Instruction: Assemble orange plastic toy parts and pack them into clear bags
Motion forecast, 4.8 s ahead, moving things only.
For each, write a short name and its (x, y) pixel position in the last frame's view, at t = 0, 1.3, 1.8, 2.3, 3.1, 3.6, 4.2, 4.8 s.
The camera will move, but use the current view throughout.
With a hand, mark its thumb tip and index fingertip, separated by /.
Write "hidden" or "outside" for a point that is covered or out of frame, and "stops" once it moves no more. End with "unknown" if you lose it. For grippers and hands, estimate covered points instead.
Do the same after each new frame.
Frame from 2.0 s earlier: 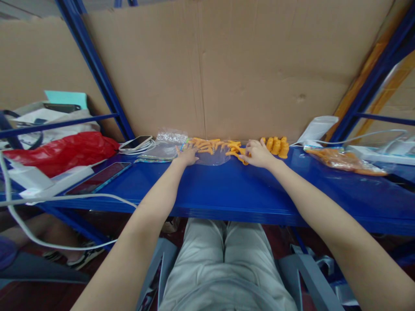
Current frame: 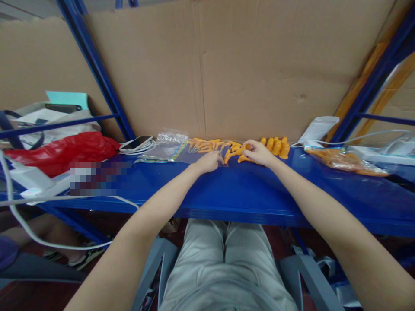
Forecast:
clear plastic bag with printed header: (200, 155) (207, 157) stops
orange plastic toy horn: (235, 154) (235, 154) (234, 156) (226, 161) (225, 162) (221, 159) (211, 159) (222, 154)
left hand: (217, 162)/(225, 165) (222, 158)/(226, 161) (223, 158)/(227, 162) (197, 153)/(191, 145) (202, 155)/(195, 150) (202, 153)/(197, 148) (202, 152)/(197, 147) (217, 170)/(219, 147)
right hand: (239, 151)/(241, 149) (235, 152)/(235, 151) (232, 157)/(233, 155) (233, 164)/(232, 159) (230, 163)/(229, 161) (228, 163)/(227, 161) (216, 162)/(214, 160) (227, 156)/(225, 154)

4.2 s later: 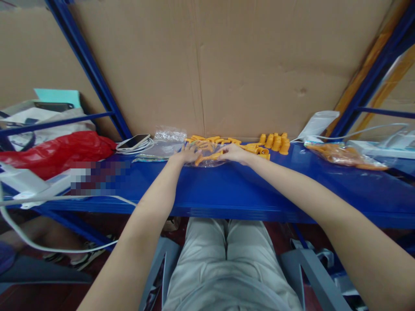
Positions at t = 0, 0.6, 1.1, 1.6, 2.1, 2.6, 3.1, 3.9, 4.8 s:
clear plastic bag with printed header: (206, 157) (208, 156) (209, 156) (210, 144) (214, 148) (213, 150) (213, 149) (210, 152) (209, 156)
orange plastic toy horn: (211, 156) (221, 151) (224, 155) (220, 146) (220, 153) (212, 153) (209, 154) hidden (203, 156)
left hand: (201, 150)/(196, 145) (217, 167)/(218, 144) (227, 164)/(229, 146) (220, 151)/(222, 134) (226, 158)/(225, 140) (227, 164)/(225, 139) (188, 151)/(191, 148) (188, 155)/(191, 152) (187, 155)/(186, 151)
right hand: (216, 159)/(214, 158) (227, 153)/(224, 151) (225, 159)/(222, 157) (218, 150)/(214, 144) (224, 159)/(221, 157) (222, 158)/(218, 154) (221, 160)/(215, 154) unknown

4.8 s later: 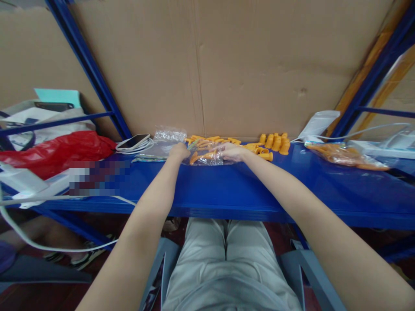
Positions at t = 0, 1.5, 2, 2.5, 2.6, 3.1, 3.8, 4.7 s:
left hand: (187, 155)/(185, 151) (186, 151)/(183, 147) (189, 149)/(184, 147) (194, 147)/(193, 144) (199, 146)/(200, 142) (205, 145)/(207, 142) (204, 145)/(206, 141) (209, 145)/(212, 142)
right hand: (211, 158)/(206, 152) (210, 161)/(204, 160) (209, 160)/(209, 158) (210, 161)/(208, 158) (211, 160)/(208, 158) (210, 161)/(209, 158) (209, 162)/(208, 159) (210, 163)/(209, 162)

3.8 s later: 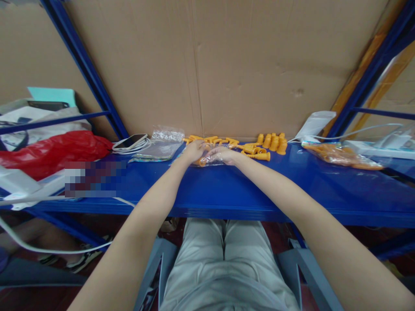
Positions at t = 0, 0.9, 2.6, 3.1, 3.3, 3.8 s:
orange plastic toy horn: (250, 149) (250, 149) (251, 137) (228, 154) (223, 157) (223, 161)
left hand: (202, 145)/(204, 141) (207, 145)/(210, 142) (208, 146)/(207, 142) (210, 147)/(209, 142) stops
right hand: (207, 162)/(206, 159) (208, 163)/(207, 162) (252, 136)/(254, 133) (229, 155)/(229, 150) (224, 160)/(222, 155) (224, 165)/(218, 160)

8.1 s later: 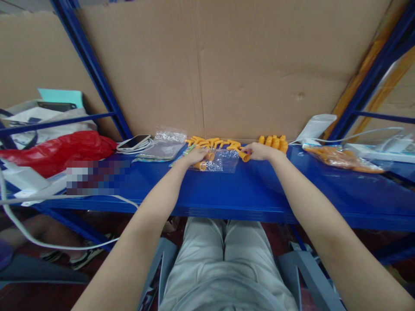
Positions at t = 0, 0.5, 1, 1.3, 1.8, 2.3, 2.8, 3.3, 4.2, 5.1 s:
orange plastic toy horn: (243, 154) (244, 154) (243, 150) (247, 144) (252, 139) (251, 139) (245, 142) (243, 148) (235, 156) (228, 148)
right hand: (248, 157)/(239, 155) (250, 157)/(235, 153) (246, 151)/(236, 149) (246, 143)/(242, 143) (247, 136)/(248, 138) (243, 142)/(242, 140) (243, 153)/(241, 151) (248, 154)/(246, 153) (243, 153)/(237, 153) (237, 150)/(232, 149)

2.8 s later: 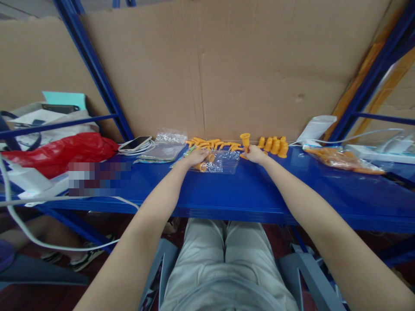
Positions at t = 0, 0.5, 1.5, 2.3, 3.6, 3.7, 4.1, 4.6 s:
orange plastic toy horn: (246, 143) (243, 150) (235, 158) (229, 150) (223, 157) stops
left hand: (207, 151)/(210, 153) (207, 151)/(210, 152) (208, 151)/(211, 152) (214, 150)/(216, 151) (214, 151)/(216, 150) (214, 151)/(216, 150) (216, 153)/(216, 149) (217, 155)/(218, 150)
right hand: (243, 154)/(241, 152) (249, 155)/(246, 154) (243, 154)/(237, 154) (237, 152)/(232, 150) (233, 161)/(222, 157) (234, 160)/(224, 156) (233, 159)/(227, 156) (231, 160)/(227, 153)

